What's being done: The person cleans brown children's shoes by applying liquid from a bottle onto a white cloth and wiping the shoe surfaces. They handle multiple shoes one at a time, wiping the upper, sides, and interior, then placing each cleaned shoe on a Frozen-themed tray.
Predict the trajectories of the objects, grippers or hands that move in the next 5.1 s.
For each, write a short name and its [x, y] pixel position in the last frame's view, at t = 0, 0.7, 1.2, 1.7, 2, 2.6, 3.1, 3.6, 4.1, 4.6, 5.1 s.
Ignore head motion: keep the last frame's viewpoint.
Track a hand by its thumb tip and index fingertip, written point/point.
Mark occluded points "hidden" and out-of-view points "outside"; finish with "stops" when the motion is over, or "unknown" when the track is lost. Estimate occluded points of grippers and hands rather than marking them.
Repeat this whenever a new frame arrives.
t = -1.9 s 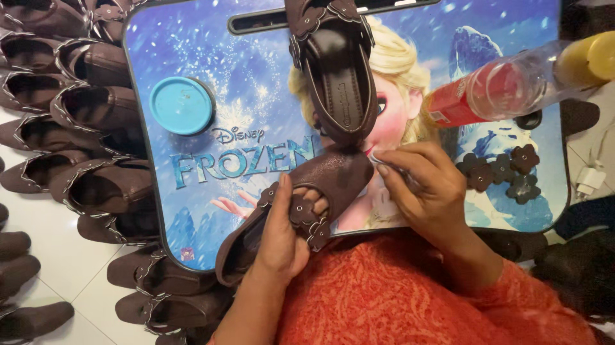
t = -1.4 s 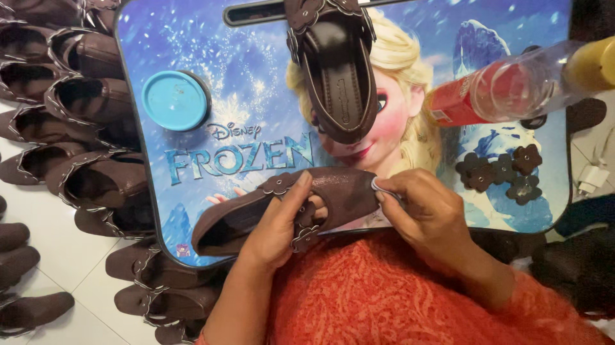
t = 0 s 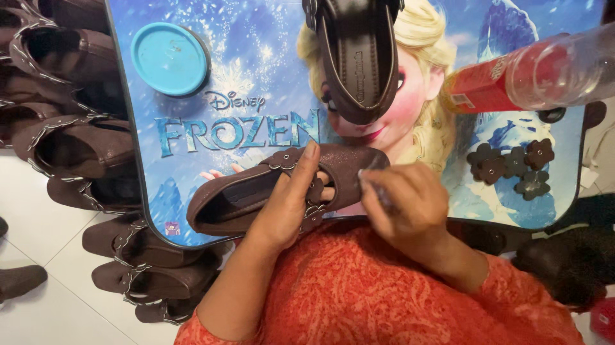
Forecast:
small white cloth: [373, 185] [373, 183] [352, 230] [378, 194] [374, 185] [382, 187] [469, 182] outside outside hidden hidden
plastic bottle with red label and yellow cap: [533, 76] [533, 76] [533, 76] [533, 76] [533, 76] [533, 76] [533, 76] [533, 76] [555, 73] [586, 143] [559, 76]
left hand: [307, 147]/[340, 171] [309, 149]/[344, 169] [311, 149]/[330, 180] [310, 149]/[338, 172] [307, 155]/[335, 175] [309, 149]/[332, 169] [303, 154]/[332, 180] [295, 147]/[314, 172] [299, 150]/[318, 178] [300, 148]/[318, 176] [303, 145]/[327, 178]
right hand: [366, 181]/[370, 175] [367, 181]/[370, 172] [350, 215]/[347, 205] [382, 200]/[377, 188] [371, 204]/[360, 189] [375, 200]/[372, 189] [481, 186]/[477, 182] outside outside [612, 132]/outside outside

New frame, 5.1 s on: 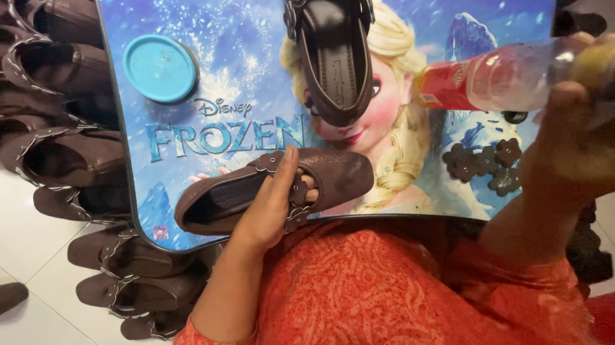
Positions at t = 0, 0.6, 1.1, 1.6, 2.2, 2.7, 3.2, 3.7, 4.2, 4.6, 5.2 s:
small white cloth: hidden [407, 163] [376, 180] [362, 171] [366, 171] [378, 174] [398, 174] [352, 191] [354, 199] [343, 187] [374, 176]
plastic bottle with red label and yellow cap: [514, 79] [499, 67] stops
left hand: [288, 147]/[312, 180] [291, 155]/[313, 181] [289, 151]/[316, 177] [287, 156]/[316, 179] [280, 166]/[313, 185] [282, 165]/[311, 181] [277, 152]/[305, 175] [284, 147]/[314, 169] [282, 147]/[316, 170] [285, 148]/[319, 168] [290, 167]/[323, 177]
right hand: [566, 87]/[576, 59] [415, 167]/[412, 151] [382, 188]/[373, 173] [373, 183]/[364, 169] [377, 184]/[365, 173] [387, 175]/[377, 169] [417, 171]/[399, 170] [360, 201]/[350, 187] [359, 202]/[350, 194] [356, 202]/[343, 188] [387, 168]/[375, 155]

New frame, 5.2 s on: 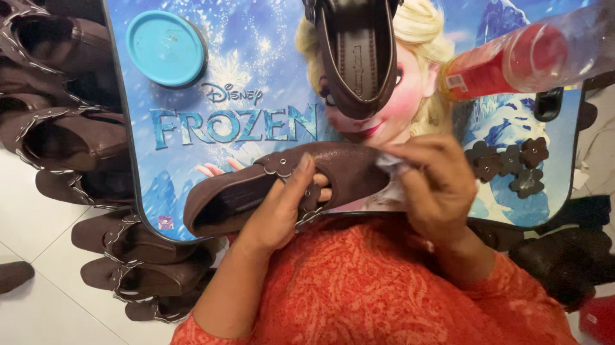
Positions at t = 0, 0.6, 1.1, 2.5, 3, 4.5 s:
brown shoe with flower strap: [286, 187] [287, 195] [284, 194] [285, 205] [283, 209] [285, 197]
small white cloth: [391, 172] [400, 165] [394, 172] [411, 173] [401, 176] [388, 177]
left hand: [302, 159]/[335, 171] [288, 183]/[323, 195] [290, 184]/[322, 197] [297, 223]/[322, 204] [297, 233]/[318, 208] [288, 180]/[325, 207]
right hand: [406, 165]/[393, 151] [403, 169]/[397, 157] [403, 186]/[392, 175] [430, 184]/[416, 172] [410, 187]/[401, 174] [393, 178]/[392, 163]

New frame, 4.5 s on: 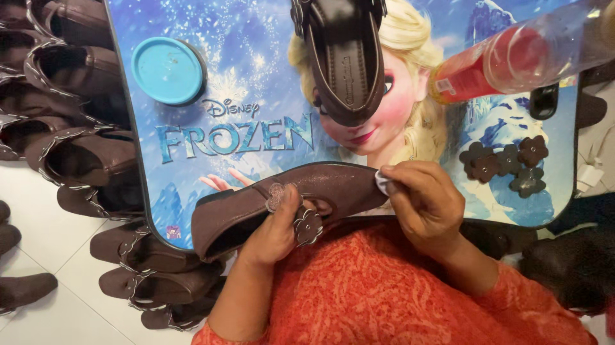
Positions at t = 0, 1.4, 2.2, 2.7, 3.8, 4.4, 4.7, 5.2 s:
brown shoe with flower strap: [286, 204] [287, 193] [286, 192] [286, 191] [286, 190] [286, 189] [286, 201] [298, 210]
small white cloth: [383, 181] [362, 168] [371, 191] [369, 203] [408, 174] [396, 175] [375, 214] [345, 199]
left hand: [289, 188]/[327, 213] [281, 153]/[324, 179] [286, 143]/[326, 183] [289, 144]/[310, 187] [293, 144]/[323, 178] [244, 235]/[167, 159] [232, 238]/[207, 206] [209, 247]/[223, 221]
right hand: [389, 183]/[387, 167] [382, 180]/[370, 168] [383, 200]/[372, 188] [378, 212]/[367, 199] [419, 174]/[414, 164] [397, 178]/[398, 168] [373, 204]/[375, 196] [347, 201]/[345, 197]

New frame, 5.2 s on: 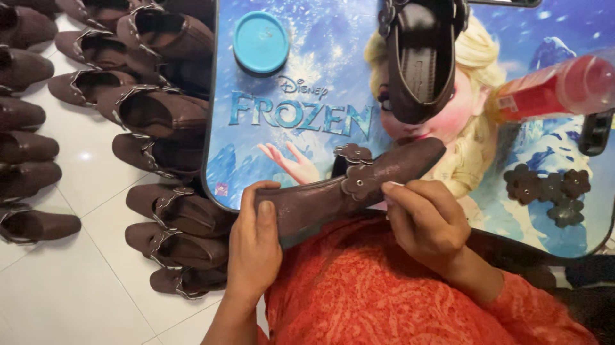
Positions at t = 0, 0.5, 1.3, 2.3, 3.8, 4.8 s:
brown shoe with flower strap: [346, 189] [356, 191] [354, 191] [354, 191] [343, 174] [351, 185]
small white cloth: [394, 187] [427, 194] [422, 192] [383, 196] [369, 245] [370, 150]
left hand: [264, 201]/[273, 186] [316, 222]/[273, 177] [304, 215]/[274, 173] [299, 201]/[276, 174] [302, 128]/[269, 84] [327, 120]/[331, 97]
right hand: [394, 190]/[396, 183] [431, 188]/[432, 181] [426, 191]/[428, 185] [394, 207]/[383, 200] [388, 256]/[381, 244] [380, 151]/[382, 142]

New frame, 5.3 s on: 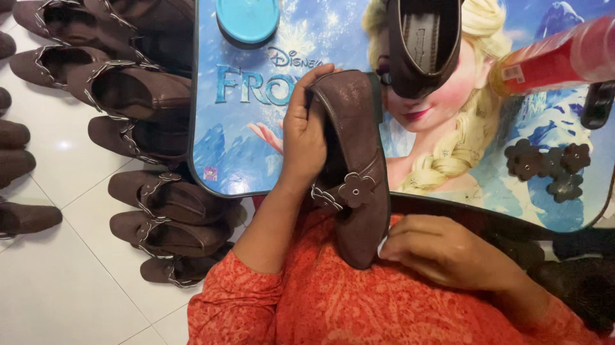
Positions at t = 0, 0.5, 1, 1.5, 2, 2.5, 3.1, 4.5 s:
brown shoe with flower strap: [354, 165] [324, 118] [328, 102] [326, 103] [326, 105] [331, 103] [327, 111] outside
small white cloth: [382, 249] [408, 189] [400, 167] [378, 167] [368, 184] [376, 165] [371, 147] [383, 155]
left hand: [323, 97]/[328, 69] [276, 54]/[271, 12] [295, 79]/[286, 59] [361, 210]/[323, 158] [362, 207]/[327, 152] [309, 81]/[342, 47] [334, 70]/[343, 71] [329, 4]/outside
right hand: [396, 256]/[390, 247] [419, 188]/[416, 179] [404, 172]/[403, 159] [384, 168]/[387, 155] [382, 194]/[376, 183] [389, 177]/[385, 165] [379, 155]/[381, 142] [397, 166]/[391, 152]

